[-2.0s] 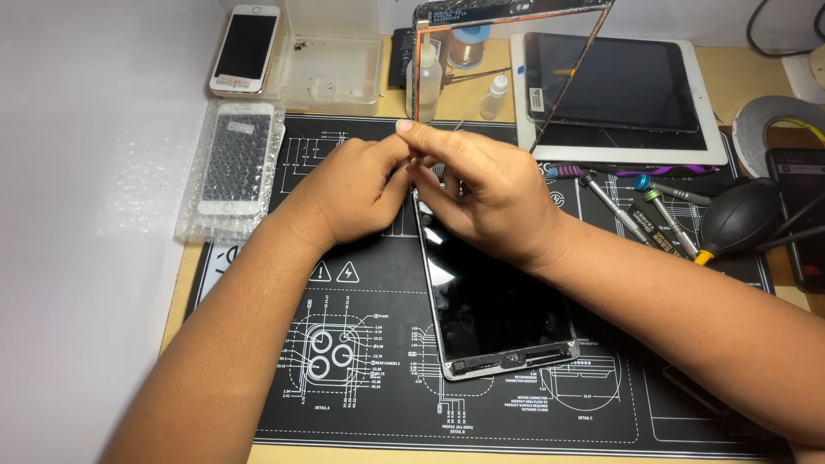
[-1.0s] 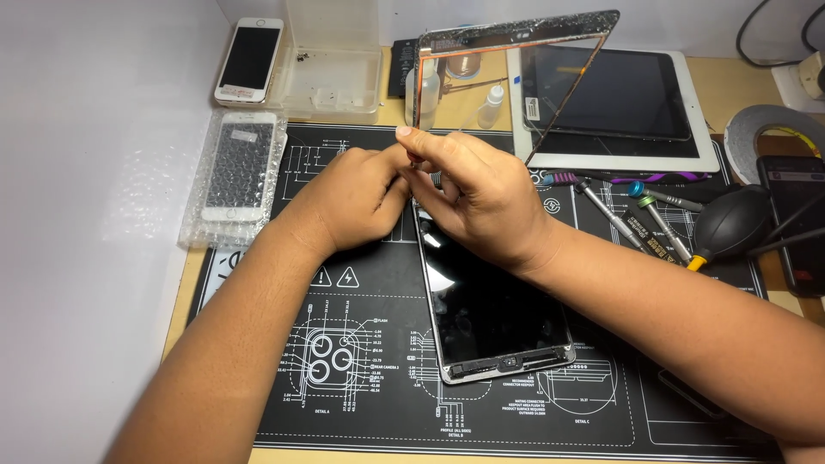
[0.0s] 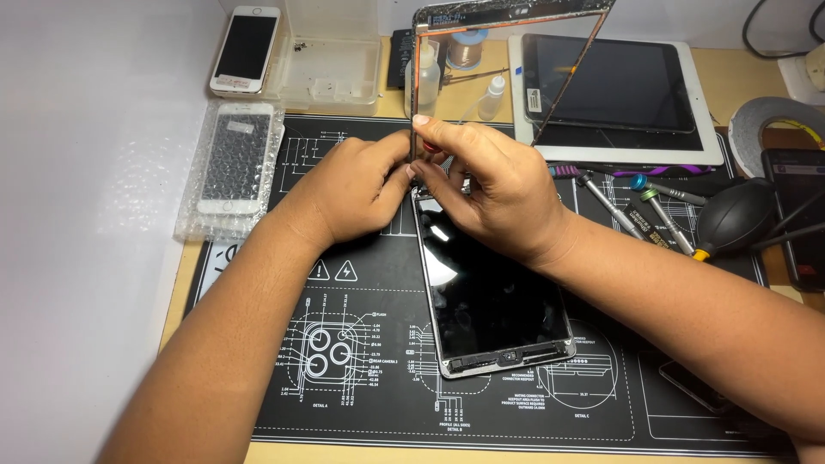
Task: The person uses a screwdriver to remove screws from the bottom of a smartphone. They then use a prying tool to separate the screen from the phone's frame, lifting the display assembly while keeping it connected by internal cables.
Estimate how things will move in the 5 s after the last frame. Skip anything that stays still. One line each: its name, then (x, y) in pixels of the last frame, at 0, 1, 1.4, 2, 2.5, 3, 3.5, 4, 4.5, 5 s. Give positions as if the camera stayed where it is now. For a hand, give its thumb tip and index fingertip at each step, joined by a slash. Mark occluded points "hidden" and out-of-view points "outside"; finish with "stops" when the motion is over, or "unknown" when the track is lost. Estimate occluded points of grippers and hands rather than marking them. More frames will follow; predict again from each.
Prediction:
silver screwdriver with red cap: (431, 155) (471, 161) (653, 182) (638, 189) (641, 200) (624, 214) stops
tablet front glass panel with black border: (496, 85) (494, 87) (486, 91) stops
left hand: (408, 171)/(412, 167) (405, 172)/(427, 163) stops
right hand: (418, 165)/(420, 121) (467, 174)/(486, 128) (657, 176)/(696, 118) (645, 186)/(681, 138) (647, 197)/(679, 146) (630, 206)/(654, 156) (633, 205)/(657, 156) (632, 207)/(658, 157) (635, 208)/(663, 159) (637, 202)/(664, 154)

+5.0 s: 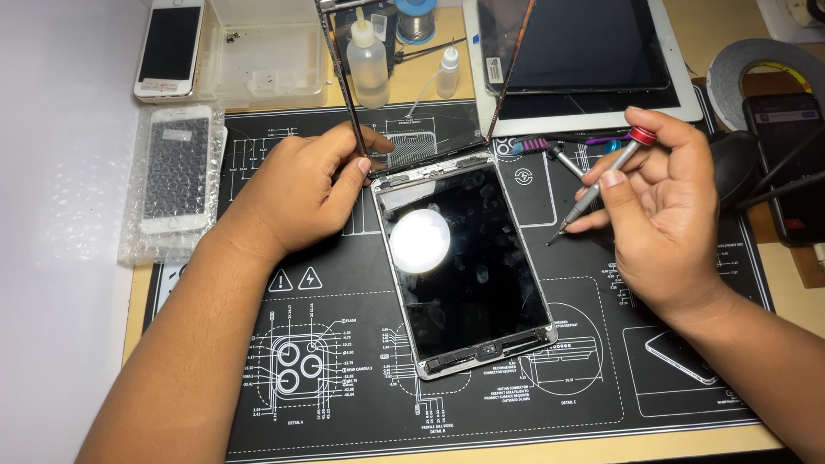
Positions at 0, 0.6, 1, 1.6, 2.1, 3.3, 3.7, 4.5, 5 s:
silver screwdriver with red cap: (599, 186) (605, 200) (599, 247) (454, 330) (451, 326) (432, 354) hidden hidden (428, 388)
tablet front glass panel with black border: (427, 71) (427, 73) (426, 74) (428, 89) (429, 90) (429, 85) (428, 75) stops
right hand: (607, 175)/(632, 119) (616, 189)/(643, 129) (608, 245)/(637, 182) (464, 333)/(471, 277) (454, 327)/(467, 271) (440, 362)/(436, 329) (411, 417)/(427, 377) (417, 407)/(399, 401) (411, 401)/(406, 406)

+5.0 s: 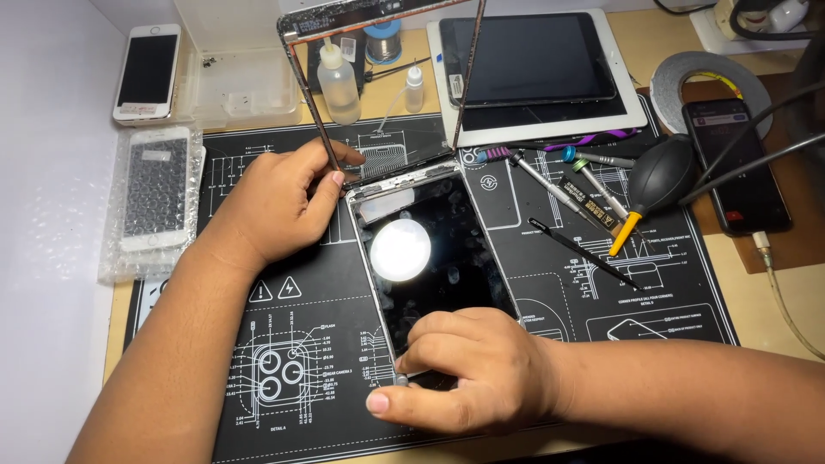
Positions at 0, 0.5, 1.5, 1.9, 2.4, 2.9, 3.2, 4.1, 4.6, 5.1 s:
silver screwdriver with red cap: (401, 379) (408, 368) (424, 345) (588, 163) (595, 151) (588, 151) (587, 154) (590, 157) (567, 173) (564, 175)
right hand: (387, 393)/(379, 395) (396, 392)/(385, 387) (433, 356)/(449, 326) (584, 155)/(630, 90) (594, 143)/(632, 83) (591, 147)/(622, 88) (591, 149)/(621, 91) (591, 154)/(623, 97) (571, 169)/(595, 113) (569, 170)/(592, 113)

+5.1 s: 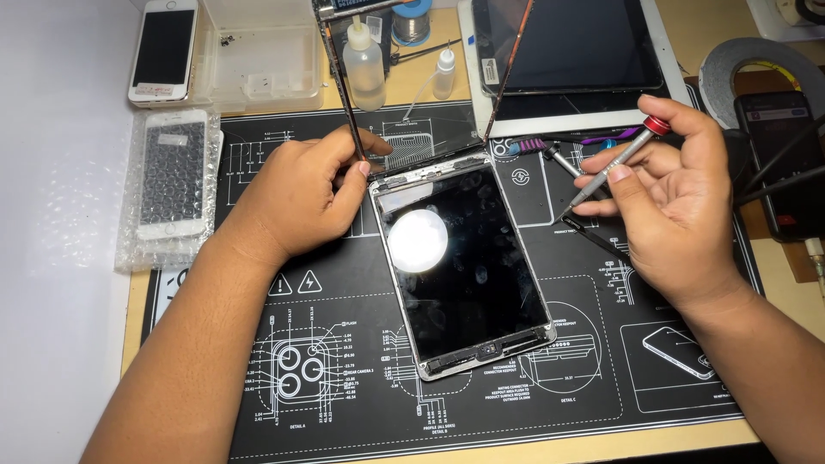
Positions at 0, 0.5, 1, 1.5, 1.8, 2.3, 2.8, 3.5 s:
silver screwdriver with red cap: (607, 173) (606, 173) (611, 191) (582, 289) (576, 286) (569, 286) stops
right hand: (613, 168)/(643, 106) (609, 171)/(641, 108) (602, 190)/(644, 121) (567, 300)/(588, 240) (560, 294)/(577, 244) (557, 294)/(569, 242) (560, 290)/(571, 241) (560, 287)/(565, 237)

